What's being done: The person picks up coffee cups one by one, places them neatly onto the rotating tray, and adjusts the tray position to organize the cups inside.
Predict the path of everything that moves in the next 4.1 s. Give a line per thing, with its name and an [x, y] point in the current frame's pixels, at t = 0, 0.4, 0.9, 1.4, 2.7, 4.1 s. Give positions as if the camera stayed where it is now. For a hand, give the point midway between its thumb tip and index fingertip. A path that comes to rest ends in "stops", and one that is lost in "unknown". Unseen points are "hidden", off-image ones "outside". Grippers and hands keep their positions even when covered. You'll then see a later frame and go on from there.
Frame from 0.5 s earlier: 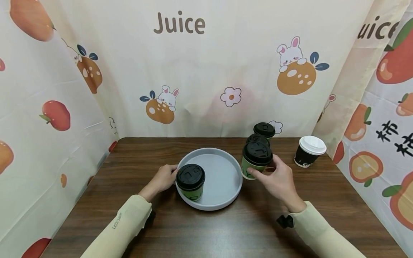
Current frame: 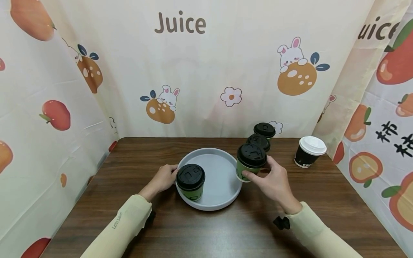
green coffee cup with black lid: [250, 163] [246, 164] [239, 167] [235, 169] [225, 177] [220, 184]
right hand: [251, 166] [246, 168] [240, 171] [236, 174] [225, 181] [220, 188]

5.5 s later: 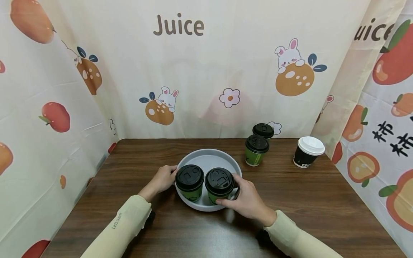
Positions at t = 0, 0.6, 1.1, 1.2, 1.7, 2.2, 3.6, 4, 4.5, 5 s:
right hand: [219, 191] [222, 191] [231, 188] [232, 188] [238, 184] [240, 177] [240, 165] [240, 163] stops

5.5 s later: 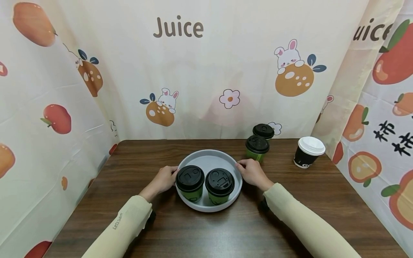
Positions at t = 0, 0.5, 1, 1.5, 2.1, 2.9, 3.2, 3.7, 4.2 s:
green coffee cup with black lid: [191, 183] [191, 183] [190, 183] [189, 182] [188, 181] [186, 179] [186, 178] [185, 177] [185, 175]
green coffee cup with black lid: [219, 187] [219, 187] [218, 187] [217, 187] [215, 188] [212, 188] [211, 188] [209, 188] [206, 189]
left hand: [181, 170] [181, 170] [180, 169] [179, 169] [173, 167] [167, 169] unknown
right hand: [236, 165] [236, 166] [237, 166] [238, 168] [238, 171] [239, 174] [240, 174] [241, 178] [242, 180]

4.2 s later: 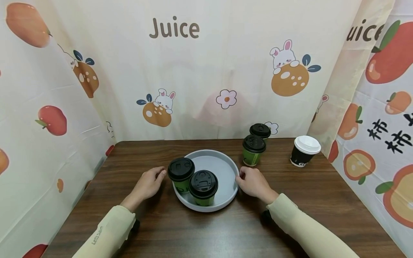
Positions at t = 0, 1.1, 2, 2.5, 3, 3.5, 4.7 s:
green coffee cup with black lid: [182, 175] [181, 172] [182, 168] [182, 166] [183, 163] [184, 162] [185, 159]
green coffee cup with black lid: [204, 188] [199, 188] [194, 187] [192, 185] [189, 184] [187, 182] [186, 181]
right hand: [239, 180] [239, 185] [238, 190] [238, 193] [239, 196] [237, 199] [237, 195]

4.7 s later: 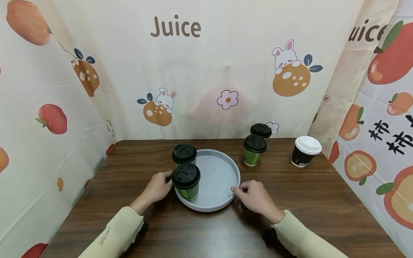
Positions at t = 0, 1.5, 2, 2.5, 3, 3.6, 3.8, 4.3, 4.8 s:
right hand: [237, 196] [259, 158] [261, 155] [259, 154] stops

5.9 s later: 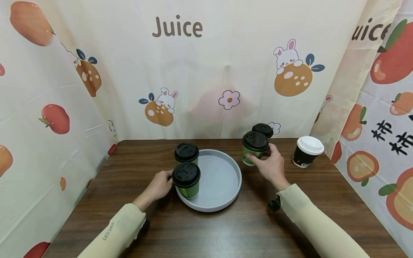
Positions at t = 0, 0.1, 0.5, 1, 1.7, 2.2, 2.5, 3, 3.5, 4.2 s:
green coffee cup with black lid: [254, 148] [253, 148] [251, 150] [248, 152] [242, 156] [239, 158] [237, 160] [235, 162] [233, 164] [228, 169]
right hand: [256, 149] [255, 149] [253, 151] [249, 154] [244, 158] [240, 160] [239, 161] [237, 164] [234, 167] [230, 171]

